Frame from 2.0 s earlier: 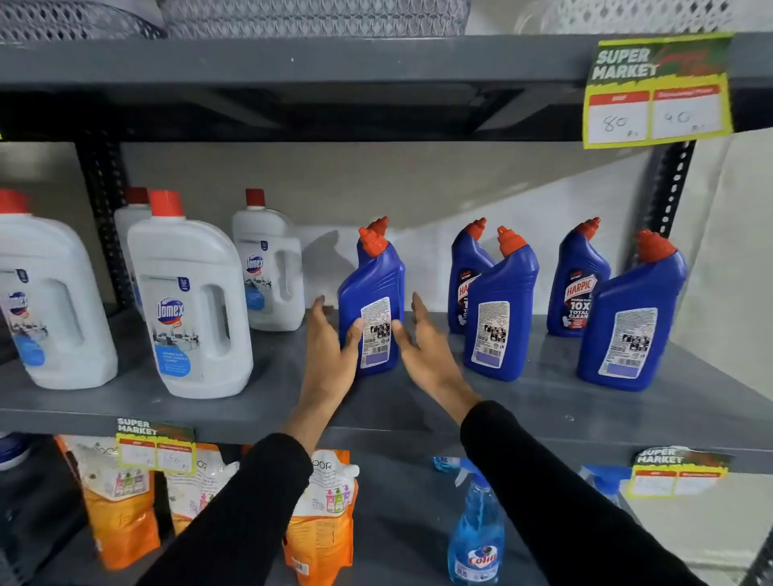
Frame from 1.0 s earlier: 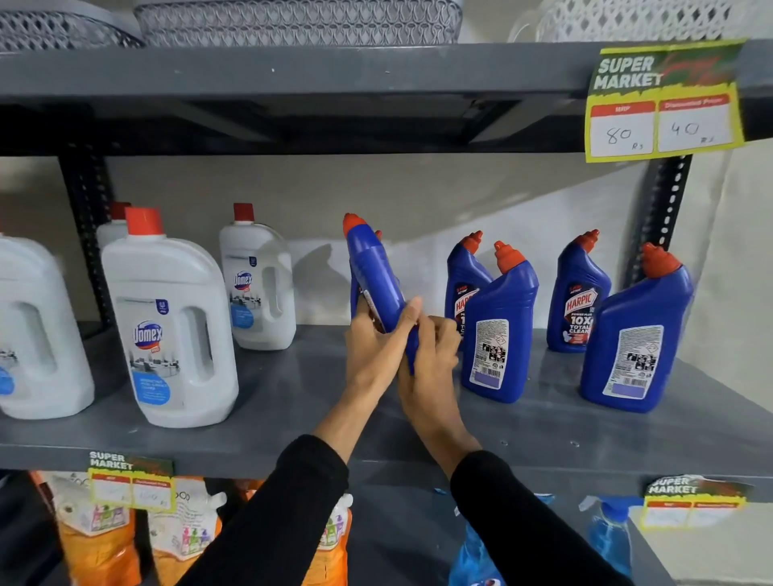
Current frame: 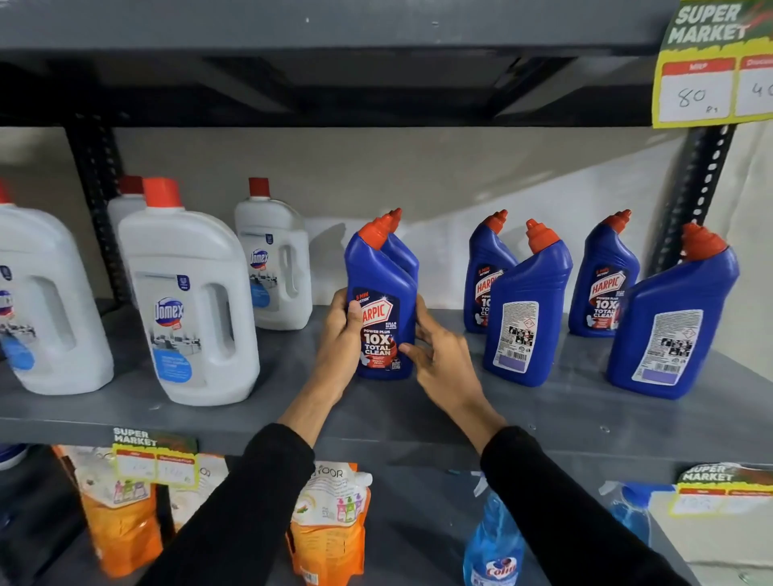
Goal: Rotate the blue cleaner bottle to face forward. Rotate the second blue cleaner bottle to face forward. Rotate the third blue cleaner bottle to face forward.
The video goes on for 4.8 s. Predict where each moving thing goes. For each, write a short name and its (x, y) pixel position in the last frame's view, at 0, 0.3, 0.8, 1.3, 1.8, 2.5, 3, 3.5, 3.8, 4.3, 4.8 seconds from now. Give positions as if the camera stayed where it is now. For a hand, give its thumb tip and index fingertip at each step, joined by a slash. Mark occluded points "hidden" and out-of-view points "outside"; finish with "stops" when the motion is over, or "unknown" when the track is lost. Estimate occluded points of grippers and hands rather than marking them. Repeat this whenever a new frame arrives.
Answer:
blue Harpic cleaner bottle with red cap: (527, 311) (527, 311) (527, 311) (526, 309) (543, 267) (533, 285) (523, 311) (519, 315) (581, 323) stops
blue Harpic cleaner bottle with red cap: (670, 320) (670, 320) (670, 320) (670, 320) (670, 320) (670, 320) (670, 320) (670, 320) (670, 320) (652, 317) (701, 265)
left hand: (358, 300)/(366, 293) (364, 306)/(367, 299) (460, 301)/(451, 273) (508, 325)/(498, 312) (574, 274)/(555, 280) (516, 279)/(520, 269) (502, 311)/(503, 294) (508, 306)/(479, 285) (659, 311)/(629, 255) (626, 339)/(614, 327) (685, 292)/(663, 272)
right hand: (403, 348)/(413, 295) (403, 356)/(410, 305) (505, 323)/(526, 277) (535, 349)/(546, 332) (552, 308)/(559, 281) (520, 340)/(548, 302) (521, 354)/(536, 325) (557, 340)/(573, 308) (738, 312)/outside (673, 361)/(682, 338) (713, 313)/(737, 289)

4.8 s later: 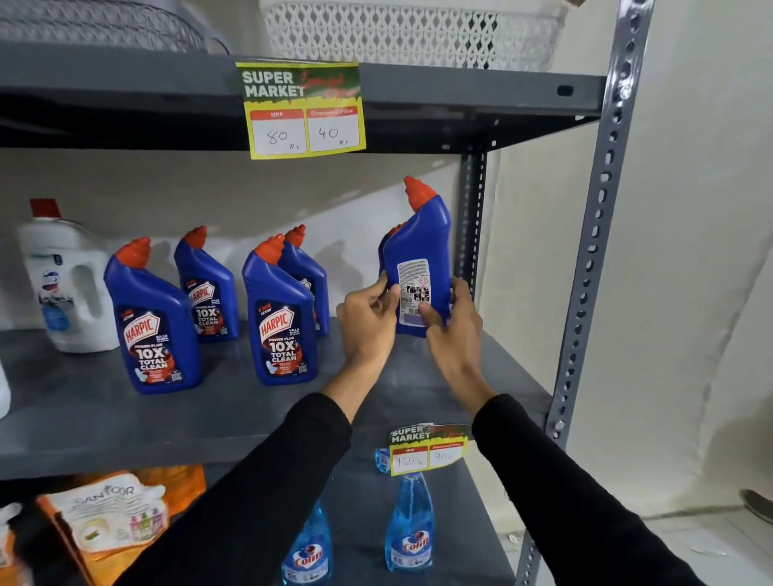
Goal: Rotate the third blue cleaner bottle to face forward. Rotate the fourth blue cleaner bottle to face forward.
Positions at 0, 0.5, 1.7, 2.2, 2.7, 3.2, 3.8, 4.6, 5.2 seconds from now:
blue Harpic cleaner bottle with red cap: (418, 265) (402, 284) (400, 307) (407, 313) (411, 318) stops
left hand: (397, 287)/(390, 272) (412, 287)/(403, 280) (387, 331)/(385, 322) (390, 351)/(383, 342) (393, 358)/(385, 347) (347, 350)/(352, 346) (255, 353)/(254, 344) (265, 366)/(262, 352) (257, 368)/(246, 351)
right hand: (422, 303)/(440, 282) (428, 337)/(424, 295) (411, 347)/(425, 319) (421, 361)/(431, 337) (430, 370)/(437, 348) (366, 340)/(372, 307) (295, 366)/(306, 338) (300, 375)/(313, 351) (302, 366)/(331, 321)

